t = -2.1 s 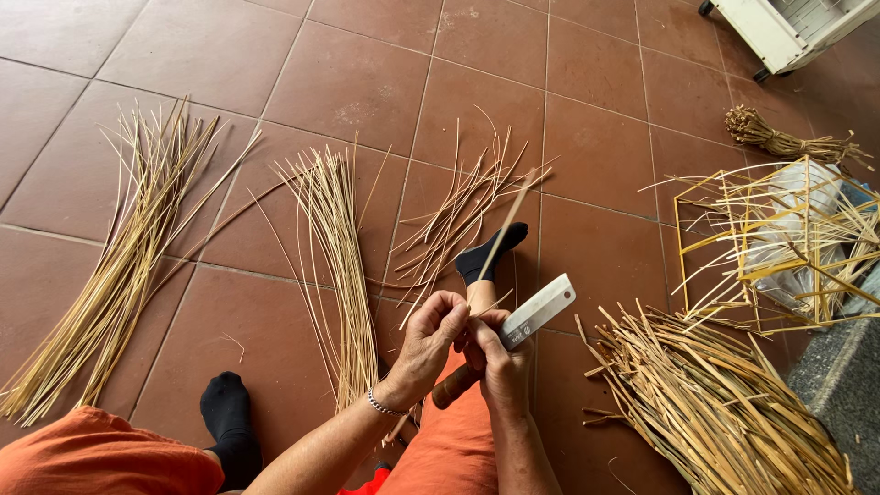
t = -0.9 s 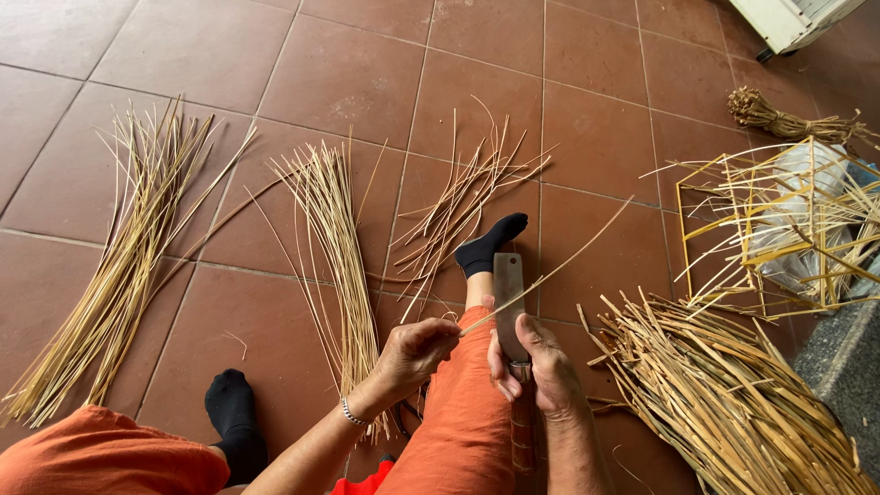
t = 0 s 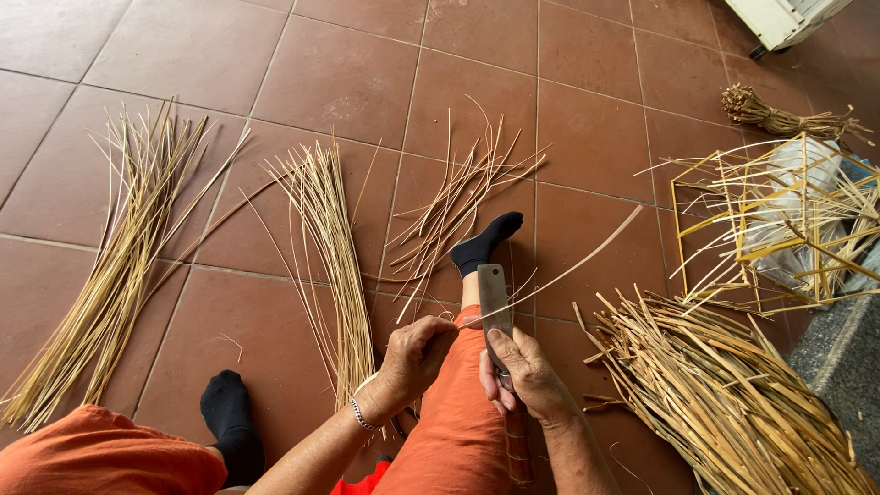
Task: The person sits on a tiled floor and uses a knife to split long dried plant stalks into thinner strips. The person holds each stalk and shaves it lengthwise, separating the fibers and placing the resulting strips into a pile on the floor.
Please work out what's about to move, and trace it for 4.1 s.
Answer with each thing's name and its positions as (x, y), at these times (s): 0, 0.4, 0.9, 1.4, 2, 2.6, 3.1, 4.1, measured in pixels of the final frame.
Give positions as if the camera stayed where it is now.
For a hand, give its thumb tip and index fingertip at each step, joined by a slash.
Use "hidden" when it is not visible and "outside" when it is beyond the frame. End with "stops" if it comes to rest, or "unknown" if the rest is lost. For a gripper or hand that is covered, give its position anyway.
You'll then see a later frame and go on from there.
cleaver knife with wooden handle: (502, 362) (519, 341) (528, 238) (469, 301) (480, 308) (541, 263) (594, 241) (612, 302)
long thin dried stalk strip: (553, 282) (561, 274) (476, 200) (432, 114) (423, 156) (503, 221) (526, 233) (498, 272)
left hand: (454, 335)/(452, 329) (462, 320)/(468, 306) (476, 356)/(486, 334) (420, 306)/(414, 302) (421, 318)/(428, 323) (412, 355)/(420, 363) (384, 369)/(392, 386) (395, 331)/(407, 341)
right hand: (496, 331)/(486, 352) (521, 314)/(482, 312) (478, 228)/(498, 178) (427, 297)/(445, 269) (453, 316)/(454, 287) (512, 259)/(519, 241) (562, 232)/(572, 217) (594, 294)/(586, 294)

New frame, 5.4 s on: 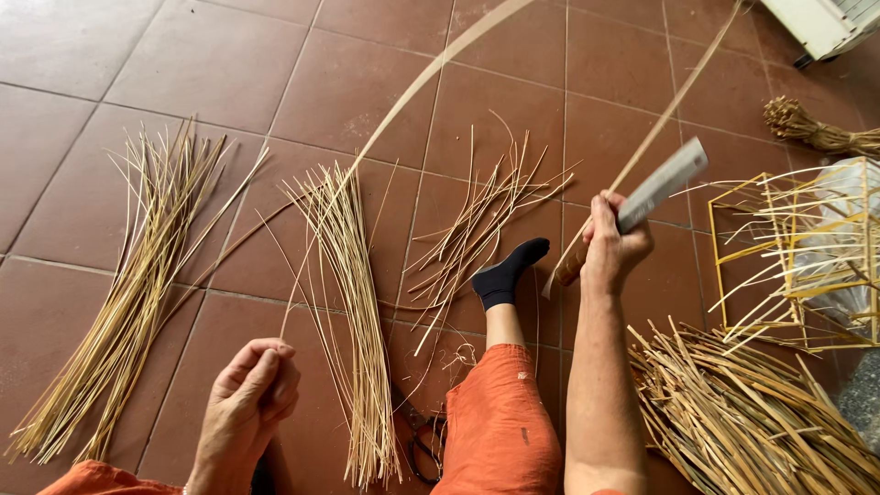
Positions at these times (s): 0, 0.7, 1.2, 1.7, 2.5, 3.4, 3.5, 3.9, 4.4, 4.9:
cleaver knife with wooden handle: (626, 216) (488, 299) (425, 418) (418, 442) (435, 424) (431, 425) (445, 420) (488, 386) (468, 411) (515, 396)
long thin dried stalk strip: (369, 144) (420, 256) (463, 289) (471, 305) (458, 335) (503, 313) (520, 312) (541, 314) (536, 311) (531, 337)
short dried stalk strip: (652, 135) (498, 231) stops
left hand: (270, 358)/(289, 356) (357, 360)/(367, 357) (373, 395)/(384, 389) (355, 437)/(366, 430) (337, 463)/(343, 461) (386, 410)/(387, 404) (382, 411)/(383, 408) (363, 420)/(366, 416) (404, 399)/(404, 397) (377, 412)/(378, 413)
right hand: (599, 200)/(601, 198) (499, 272)/(479, 268) (408, 391)/(398, 365) (403, 420)/(391, 397) (420, 396)/(418, 385) (418, 401)/(418, 387) (432, 390)/(429, 382) (480, 364)/(480, 352) (461, 382)/(461, 369) (508, 367)/(507, 356)

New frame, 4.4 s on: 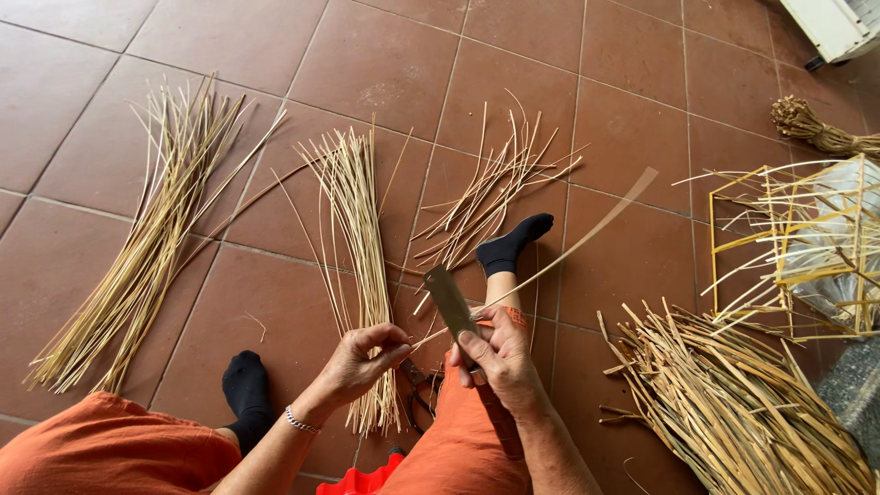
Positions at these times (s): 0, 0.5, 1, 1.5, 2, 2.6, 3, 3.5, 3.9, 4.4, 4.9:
cleaver knife with wooden handle: (472, 360) (518, 348) (571, 334) (633, 321) (545, 354) (554, 332) (476, 386) (456, 396) (478, 378) (512, 356) (525, 350)
long thin dried stalk strip: (543, 271) (536, 296) (518, 303) (501, 304) (549, 245) (562, 281) (562, 263) (568, 275) (564, 277) (553, 289) (538, 300)
left hand: (409, 349)/(409, 348) (382, 361)/(382, 363) (359, 351)/(361, 351) (351, 342)/(353, 343) (407, 311)/(414, 315) (393, 365)/(398, 362) (406, 367)/(412, 370) (415, 372)/(421, 375) (405, 379)/(413, 384) (378, 387)/(387, 392) (355, 388)/(357, 396)
right hand: (466, 332)/(466, 321) (513, 320)/(512, 311) (569, 305)/(571, 293) (635, 290)/(639, 278) (543, 335)/(533, 299) (551, 304)/(550, 287) (468, 361)/(460, 330) (446, 369)/(442, 356) (469, 350)/(467, 338) (504, 328)/(504, 318) (519, 321)/(519, 311)

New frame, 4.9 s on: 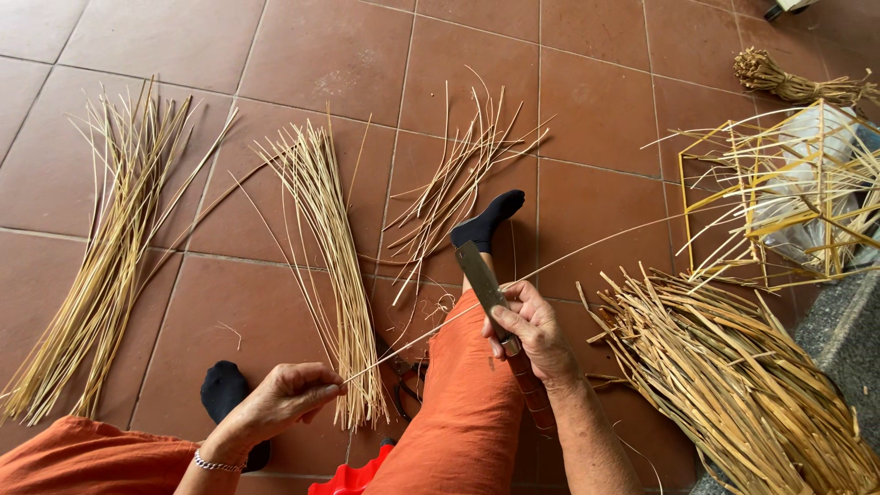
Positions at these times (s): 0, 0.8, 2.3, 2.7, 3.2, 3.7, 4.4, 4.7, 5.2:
cleaver knife with wooden handle: (506, 336) (486, 334) (532, 328) (554, 321) (614, 308) (531, 341) (492, 349) (470, 361) (475, 366)
long thin dried stalk strip: (516, 283) (479, 297) (358, 342) (336, 340) (316, 327) (330, 311) (396, 262) (346, 269) (508, 208)
left hand: (338, 390)/(342, 398) (381, 356)/(381, 312) (361, 346)/(363, 348) (343, 344)/(342, 347) (322, 331)/(325, 333) (366, 307)/(364, 304) (405, 294)/(407, 278) (354, 257)/(367, 253) (410, 318)/(416, 325)
right hand: (498, 307)/(497, 297) (482, 308)/(484, 297) (530, 300)/(533, 291) (553, 292)/(557, 284) (622, 277)/(626, 271) (529, 315)/(521, 277) (497, 321)/(493, 294) (479, 331)/(474, 301) (475, 341)/(468, 301)

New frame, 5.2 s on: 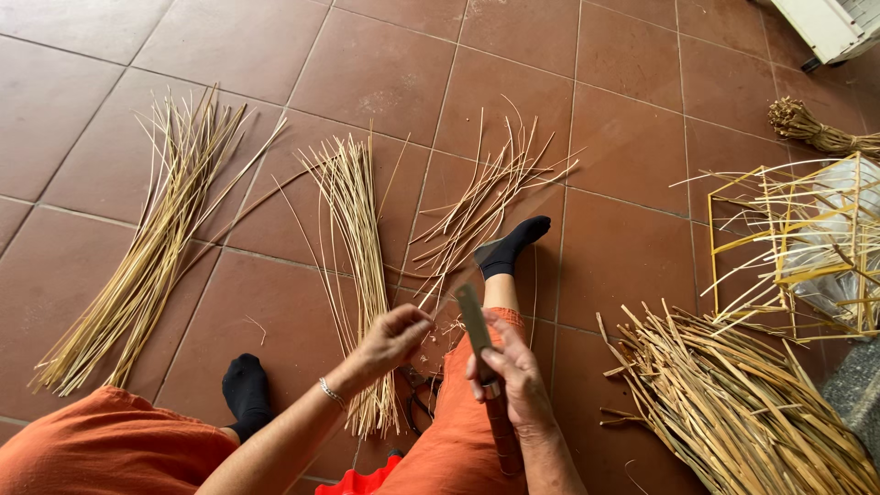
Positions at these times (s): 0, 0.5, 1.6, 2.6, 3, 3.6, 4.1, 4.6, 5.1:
cleaver knife with wooden handle: (488, 378) (484, 386) (493, 374) (541, 356) (557, 354) (578, 347) (606, 344) (634, 351) (497, 380)
long thin dried stalk strip: (529, 227) (561, 246) (464, 345) (427, 362) (409, 367) (404, 364) (397, 365) (381, 354) (412, 369)
left hand: (426, 327)/(431, 334) (451, 364)/(453, 373) (462, 352)/(459, 353) (436, 365)/(437, 366) (425, 368)/(428, 365) (417, 364)/(417, 365) (409, 367)/(415, 363) (406, 350)/(407, 349) (429, 365)/(435, 370)
right hand: (489, 353)/(484, 314) (475, 356)/(471, 344) (488, 344)/(491, 333) (540, 328)/(541, 321) (556, 325)/(557, 315) (580, 319)/(580, 311) (609, 314)/(611, 305) (644, 326)/(640, 317) (493, 352)/(489, 338)

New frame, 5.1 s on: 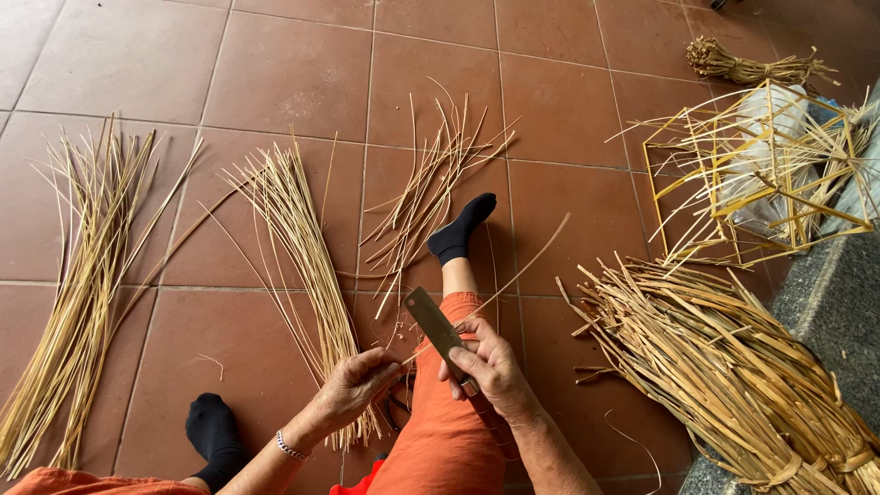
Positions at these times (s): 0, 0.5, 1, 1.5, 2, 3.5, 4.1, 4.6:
cleaver knife with wooden handle: (463, 375) (501, 347) (549, 327) (597, 321) (482, 370) (488, 355) (496, 347) (508, 346)
long thin dried stalk strip: (378, 381) (354, 393) (347, 385) (341, 379) (383, 380) (383, 386) (369, 381) (365, 389)
left hand: (396, 372)/(404, 375) (377, 380)/(384, 389) (365, 377)/(373, 386) (360, 366)/(368, 377) (394, 363)/(402, 376) (375, 395)/(388, 402) (362, 395)/(376, 376) (363, 385)/(370, 394)
right hand: (454, 348)/(450, 335) (497, 319)/(493, 306) (548, 298)/(546, 284) (600, 290)/(597, 277) (474, 342)/(467, 318) (482, 328)/(477, 319) (490, 321)/(488, 312) (505, 320)/(504, 309)

